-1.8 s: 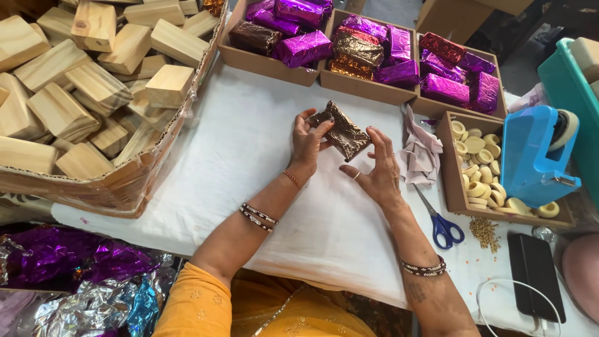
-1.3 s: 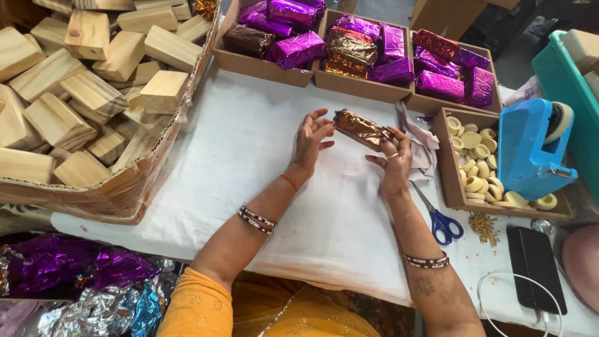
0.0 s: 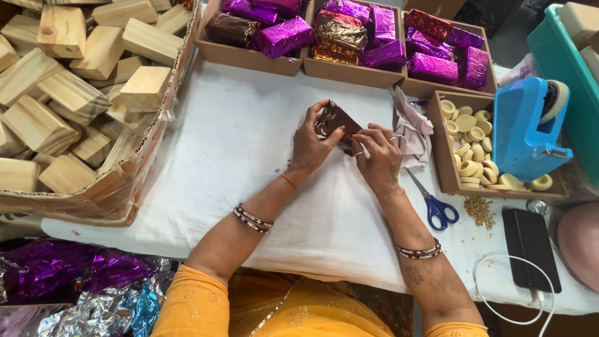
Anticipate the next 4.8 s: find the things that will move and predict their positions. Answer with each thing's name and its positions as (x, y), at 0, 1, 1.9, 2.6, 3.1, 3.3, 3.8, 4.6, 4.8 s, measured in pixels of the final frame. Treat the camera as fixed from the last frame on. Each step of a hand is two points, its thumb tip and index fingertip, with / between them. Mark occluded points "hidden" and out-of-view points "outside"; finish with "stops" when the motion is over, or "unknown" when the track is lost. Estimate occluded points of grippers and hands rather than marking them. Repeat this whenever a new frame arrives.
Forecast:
bronze foil-wrapped block: (341, 127) (336, 126) (360, 155) (352, 134) stops
left hand: (340, 129)/(326, 101) (333, 123)/(320, 101) (352, 137)/(350, 127) (351, 139)/(343, 124) (348, 137)/(341, 122) (340, 131)/(336, 117) (344, 132)/(338, 118) stops
right hand: (354, 140)/(355, 137) (376, 131)/(374, 128) (376, 132)/(372, 122) (361, 139)/(365, 132) (371, 134)/(374, 133) (366, 137)/(369, 128) (359, 139)/(363, 131) (363, 139)/(365, 136) (365, 139)/(365, 136)

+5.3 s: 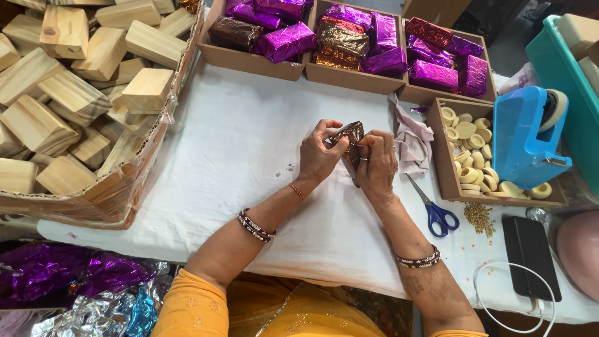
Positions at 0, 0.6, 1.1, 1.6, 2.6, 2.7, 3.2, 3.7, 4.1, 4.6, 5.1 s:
bronze foil-wrapped block: (350, 144) (349, 137) (342, 141) (339, 140) (339, 139) (339, 138) (341, 139) (338, 141) (339, 140) (339, 128) (359, 145)
left hand: (345, 139)/(339, 126) (344, 137)/(334, 114) (347, 135)/(337, 128) (343, 132)/(334, 125) (343, 133)/(333, 125) (343, 133)/(333, 125) (343, 132)/(334, 125) (348, 133)/(336, 126) (349, 140)/(337, 126) (321, 122)/(313, 109) (354, 156)/(347, 124)
right hand: (364, 143)/(366, 142) (363, 142)/(365, 137) (357, 146)/(358, 143) (352, 162)/(355, 144) (352, 149)/(353, 145) (352, 150)/(353, 146) (350, 151)/(352, 148) (355, 145)/(356, 141) (355, 145)/(359, 143) (385, 132)/(385, 130) (378, 137)/(381, 125)

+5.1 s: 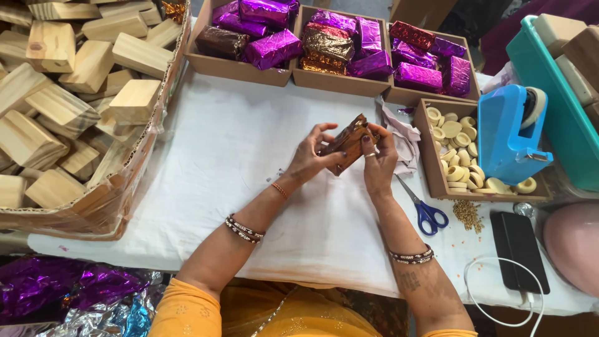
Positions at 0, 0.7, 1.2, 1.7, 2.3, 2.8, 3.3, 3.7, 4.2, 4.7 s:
bronze foil-wrapped block: (347, 145) (339, 147) (341, 145) (342, 148) (344, 149) (347, 144) (344, 141) (331, 142) (318, 134) (346, 130)
left hand: (342, 157)/(335, 125) (345, 159)/(340, 129) (345, 156)/(342, 124) (350, 155)/(346, 135) (343, 146)/(346, 132) (341, 143)/(342, 131) (336, 138)/(334, 122) (332, 141)/(312, 106) (312, 123)/(290, 108) (319, 123)/(309, 113)
right hand: (365, 137)/(368, 126) (348, 149)/(354, 135) (355, 144)/(355, 142) (361, 139)/(363, 141) (349, 143)/(351, 140) (347, 145)/(349, 139) (349, 145)/(349, 134) (348, 143)/(354, 129) (323, 167)/(337, 133) (356, 139)/(360, 129)

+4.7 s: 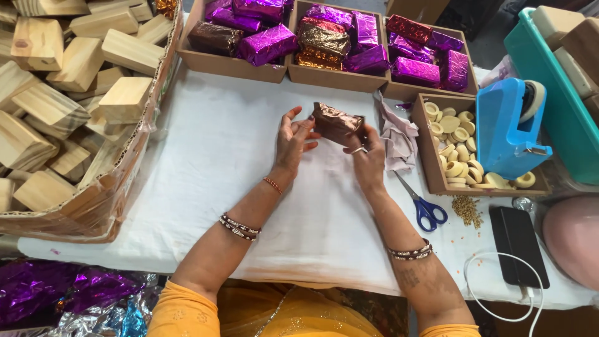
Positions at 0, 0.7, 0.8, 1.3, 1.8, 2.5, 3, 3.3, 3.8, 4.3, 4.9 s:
bronze foil-wrapped block: (338, 125) (335, 125) (328, 120) (349, 60) (379, 23) (368, 29) stops
white charging cable: (505, 254) (505, 254) (505, 254) (505, 254) (505, 254) (505, 254) (505, 254) (518, 249) (557, 291) (562, 323) (556, 317)
left hand: (311, 119)/(301, 108) (312, 124)/(301, 111) (303, 120)/(292, 108) (321, 57)/(310, 52) (352, 32)/(339, 26) (300, 155)/(297, 134) (300, 143)/(302, 135) (303, 141)/(305, 134) stops
right hand: (349, 134)/(353, 124) (370, 128)/(359, 124) (362, 130)/(356, 126) (322, 147)/(322, 145) (323, 151)/(323, 149) (315, 156)/(317, 155) (336, 224)/(340, 205) (455, 263)/(461, 262) (513, 297)/(521, 290) (487, 276)/(493, 274) (478, 252)/(479, 251)

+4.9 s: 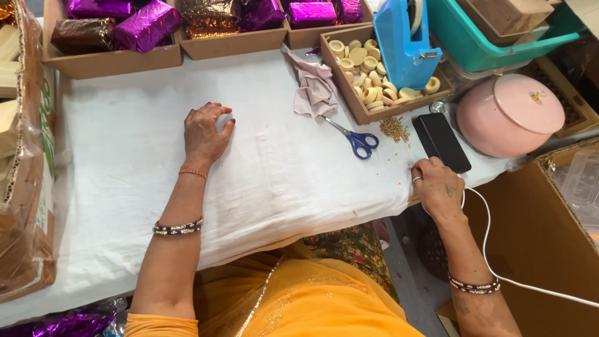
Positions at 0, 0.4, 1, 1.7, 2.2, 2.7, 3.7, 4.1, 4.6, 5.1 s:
white charging cable: (484, 200) (483, 197) (430, 183) stops
pale pink cloth: (314, 88) (314, 88) (314, 88) (314, 88) (314, 88) (314, 88) (292, 91) (258, 56) (223, 115) (224, 115)
left hand: (231, 122)/(230, 116) (231, 121)/(230, 114) (231, 122)/(229, 114) (230, 123)/(228, 116) (234, 124)/(232, 115) (235, 125)/(233, 116) (238, 131)/(234, 119) (247, 130)/(224, 88) (233, 117)/(229, 115) (234, 116)/(226, 108)
right hand: (415, 171)/(416, 170) (415, 170)/(412, 167) (370, 153)/(371, 151) (373, 250)/(381, 234) (410, 254)/(408, 232) (417, 149)/(414, 184) (283, 94)/(290, 71) (276, 84)/(273, 76) (233, 125)/(220, 91) (242, 129)/(220, 99)

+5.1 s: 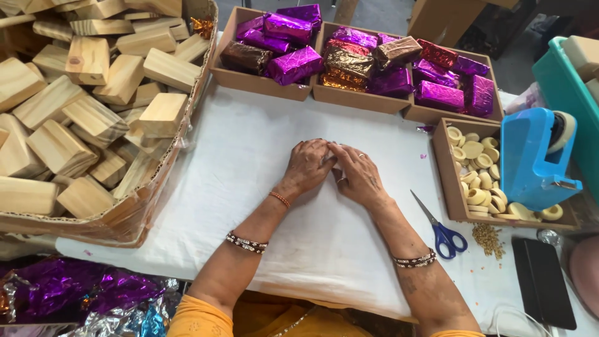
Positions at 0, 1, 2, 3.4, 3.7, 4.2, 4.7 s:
pale pink cloth: (329, 159) (333, 161) (328, 158) (333, 155) (370, 143) (397, 141) (359, 140)
plain wooden block: (163, 113) (163, 113) (163, 113) (161, 55) (308, 97) (356, 155) (353, 160)
left hand: (333, 159)/(330, 149) (337, 161)/(331, 140) (335, 161)/(329, 137) (165, 68)/(134, 41) (296, 109)/(299, 73) (355, 177)/(348, 135) (351, 178)/(344, 145)
right hand: (338, 174)/(330, 143) (335, 170)/(337, 150) (336, 173)/(328, 153) (339, 166)/(333, 149) (367, 144)/(371, 133) (400, 137)/(409, 131) (361, 144)/(365, 137)

